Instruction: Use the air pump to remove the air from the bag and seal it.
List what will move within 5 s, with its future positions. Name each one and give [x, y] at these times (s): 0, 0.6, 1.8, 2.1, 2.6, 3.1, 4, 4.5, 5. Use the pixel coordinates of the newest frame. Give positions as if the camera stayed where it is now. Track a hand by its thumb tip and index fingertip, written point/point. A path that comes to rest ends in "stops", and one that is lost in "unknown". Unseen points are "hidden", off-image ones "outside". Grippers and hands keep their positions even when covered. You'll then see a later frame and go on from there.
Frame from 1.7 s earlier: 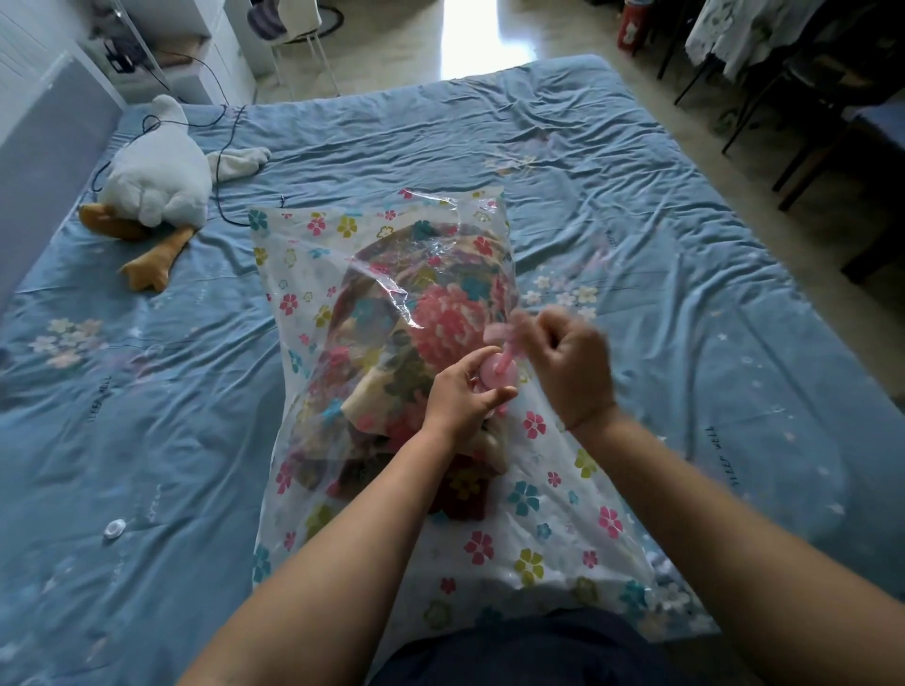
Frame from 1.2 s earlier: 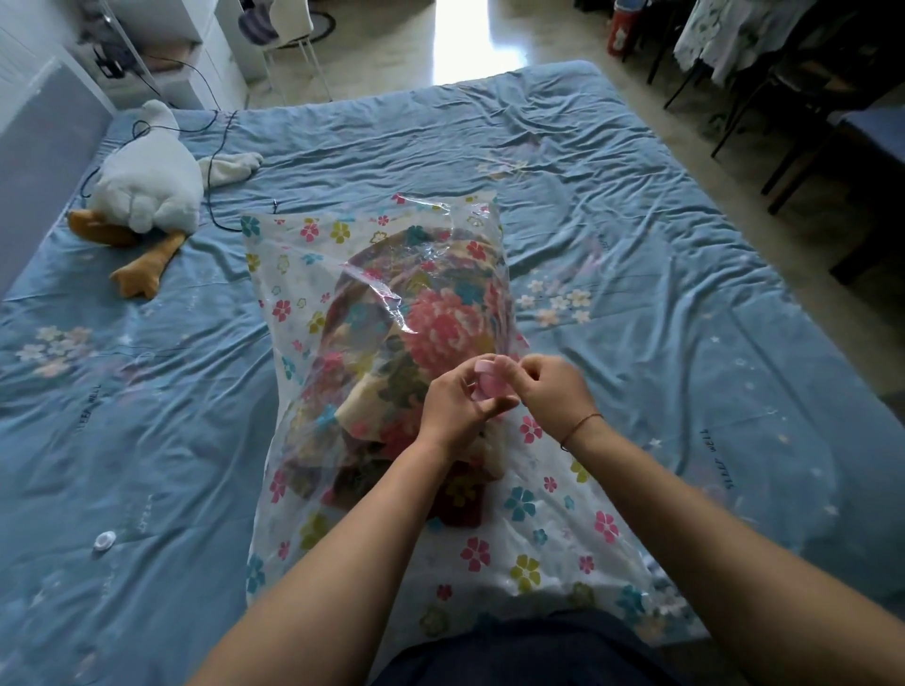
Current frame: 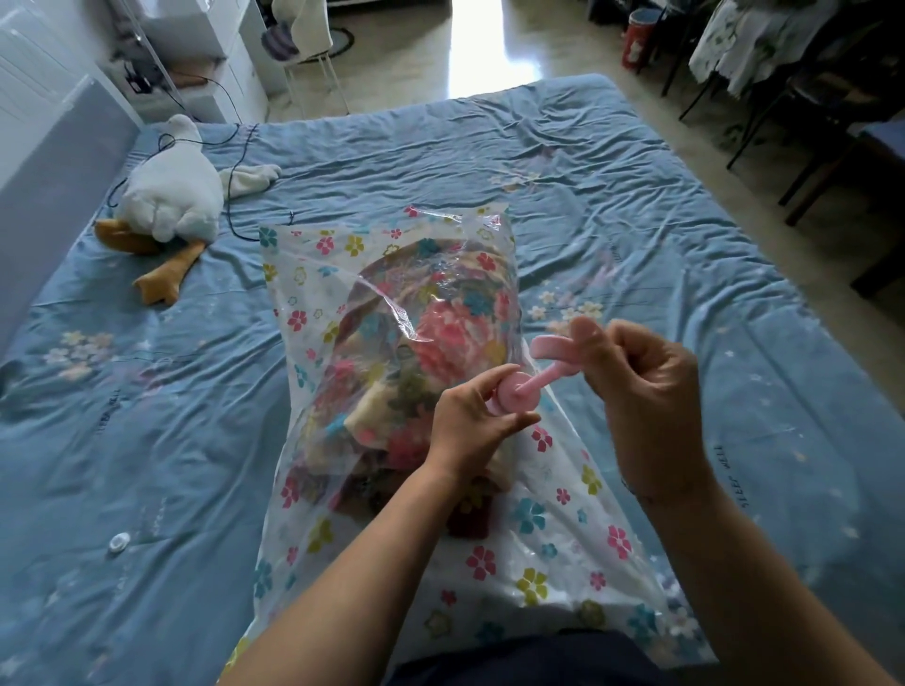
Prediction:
pink hand air pump: [525, 388] [517, 391] [520, 383] [514, 395] [517, 380] [513, 371] [514, 375] [514, 380] [515, 384]
right hand: [562, 325]/[581, 383] [522, 345]/[554, 401] [533, 342]/[564, 397] [520, 355]/[556, 406] [536, 324]/[570, 388] [542, 301]/[580, 362] [543, 317]/[568, 376] [529, 323]/[567, 377] [530, 336]/[568, 386]

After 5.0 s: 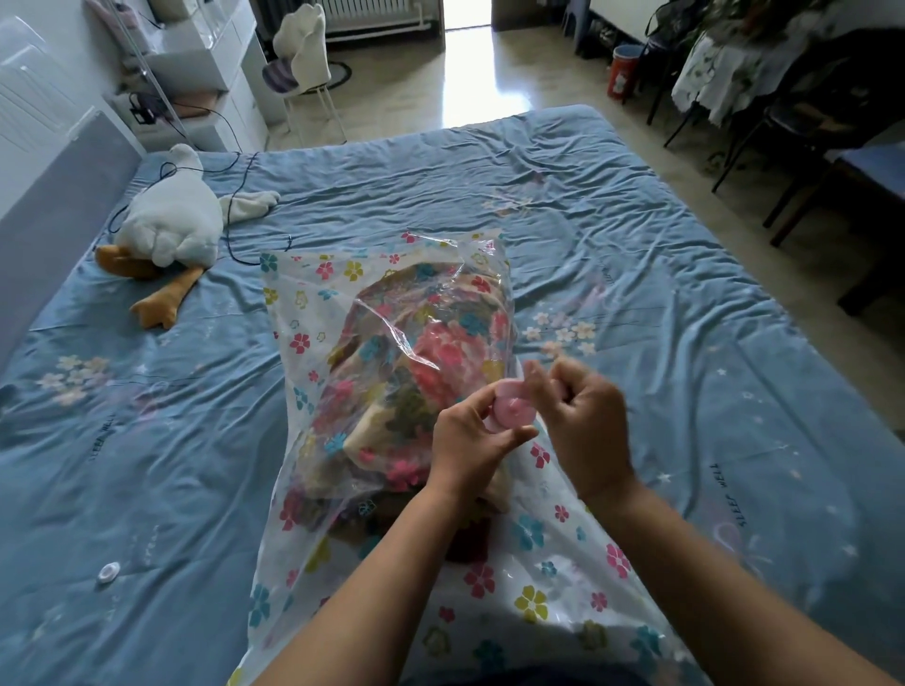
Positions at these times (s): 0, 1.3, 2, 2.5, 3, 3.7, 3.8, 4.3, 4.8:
right hand: [526, 358]/[564, 407] [542, 316]/[579, 376] [507, 380]/[550, 428] [508, 381]/[552, 431] [504, 371]/[546, 414] [526, 321]/[561, 378] [504, 371]/[545, 417] stops

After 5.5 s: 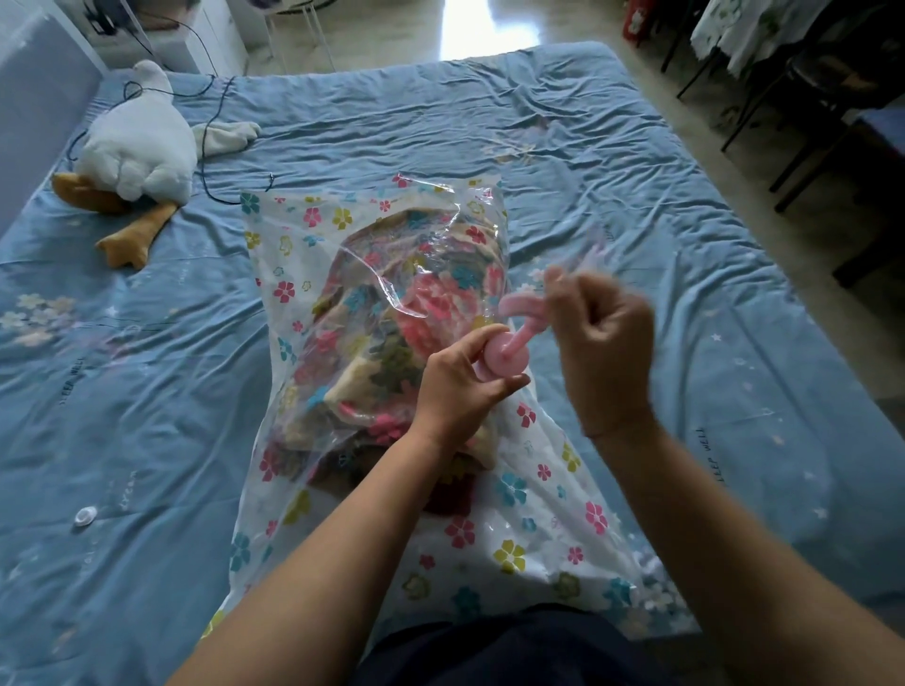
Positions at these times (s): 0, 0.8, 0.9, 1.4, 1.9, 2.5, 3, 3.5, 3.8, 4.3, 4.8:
right hand: [556, 262]/[552, 325] [577, 209]/[580, 291] [547, 264]/[556, 330] [515, 298]/[549, 358] [503, 321]/[543, 366] [506, 293]/[535, 351] [544, 248]/[570, 321] [582, 203]/[575, 287] [508, 308]/[543, 365] [546, 267]/[550, 329] [597, 229]/[583, 306]

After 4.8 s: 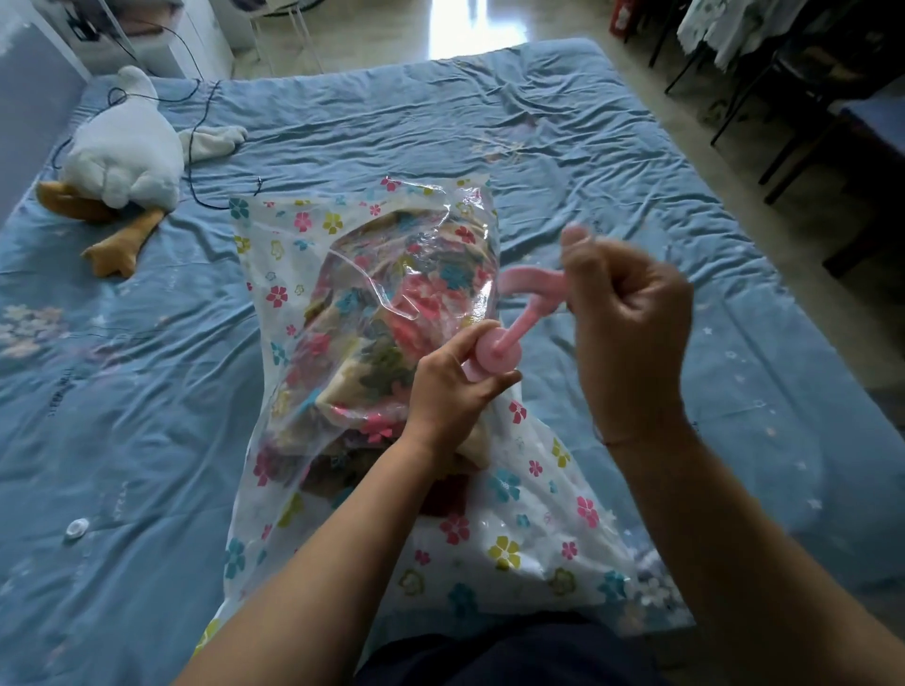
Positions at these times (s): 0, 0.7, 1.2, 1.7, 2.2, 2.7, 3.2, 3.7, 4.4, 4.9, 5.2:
right hand: [574, 227]/[566, 304] [500, 310]/[502, 355] [509, 286]/[518, 346] [542, 251]/[526, 320] [578, 193]/[564, 280] [581, 208]/[562, 294] [539, 260]/[554, 332] [502, 303]/[538, 358] [545, 214]/[563, 299] [543, 237]/[561, 319] [548, 236]/[553, 317]

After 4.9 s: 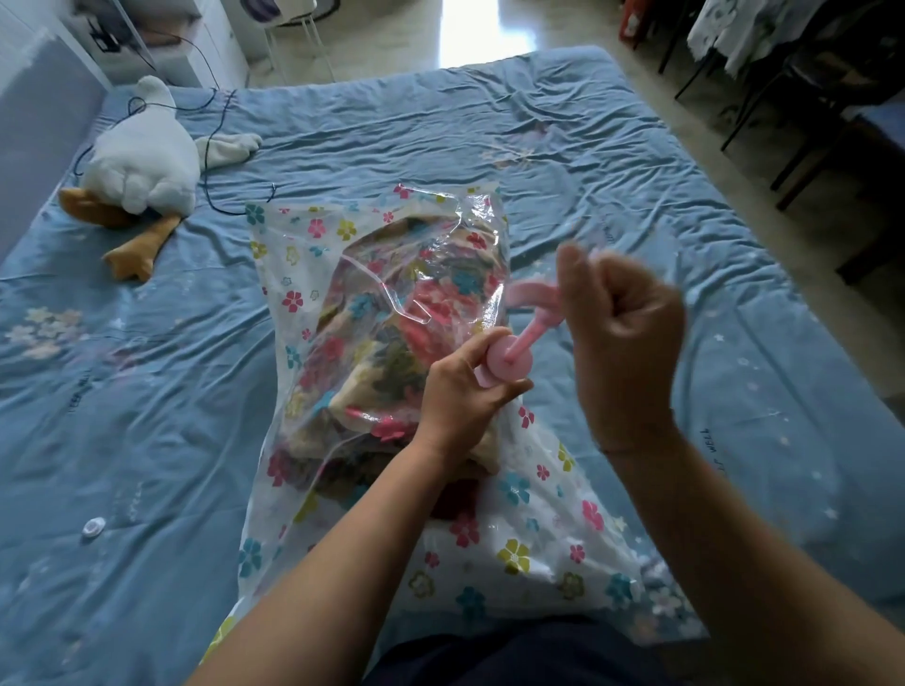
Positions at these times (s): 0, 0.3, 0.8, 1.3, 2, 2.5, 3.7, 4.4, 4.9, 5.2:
pink hand air pump: [513, 352] [512, 350] [511, 356] [512, 353] [504, 338] [507, 327] [507, 332] [499, 359] [497, 370] [513, 346]
right hand: [560, 246]/[576, 325] [566, 245]/[568, 324] [577, 230]/[580, 308] [552, 252]/[581, 328] [523, 260]/[552, 335] [562, 195]/[574, 282] [543, 248]/[538, 314] [515, 303]/[527, 364] [503, 317]/[540, 374] [569, 239]/[556, 314]

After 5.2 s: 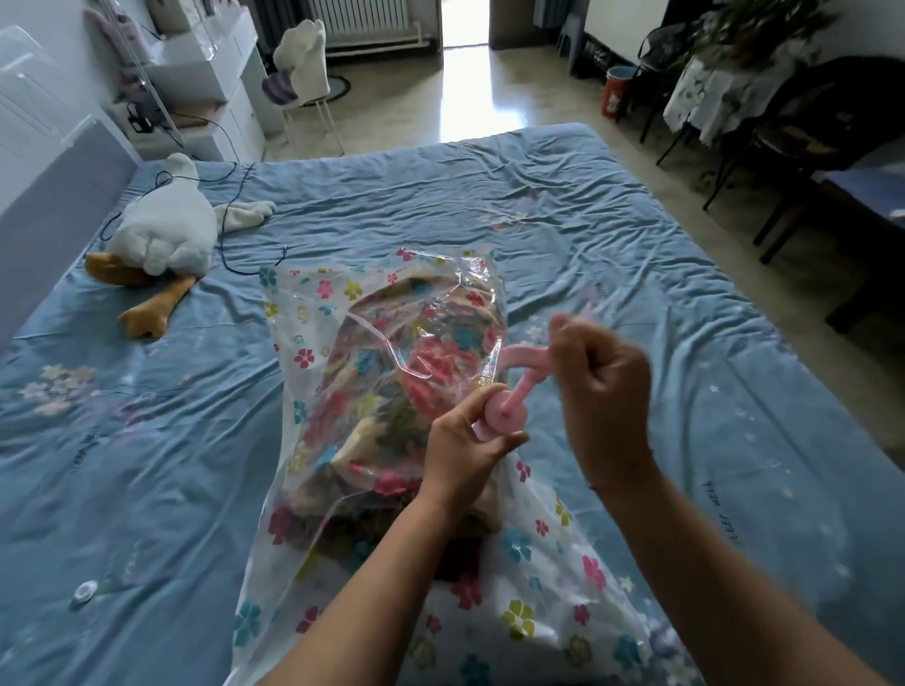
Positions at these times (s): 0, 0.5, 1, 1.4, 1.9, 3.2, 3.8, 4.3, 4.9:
pink hand air pump: [508, 406] [507, 403] [501, 412] [503, 411] [507, 424] [496, 422] [505, 406] [505, 403] [499, 420]
left hand: [529, 435]/[506, 380] [529, 432]/[514, 382] [529, 433]/[515, 388] [531, 438]/[517, 389] [539, 444]/[521, 394] [522, 442]/[509, 397] [527, 435]/[507, 386] [525, 432]/[496, 380] [525, 447]/[509, 396]
right hand: [552, 315]/[545, 377] [525, 338]/[533, 395] [506, 360]/[537, 416] [516, 362]/[530, 418] [521, 379]/[543, 432] [493, 381]/[534, 427] [536, 332]/[543, 389] [539, 308]/[582, 369] [509, 374]/[548, 426]

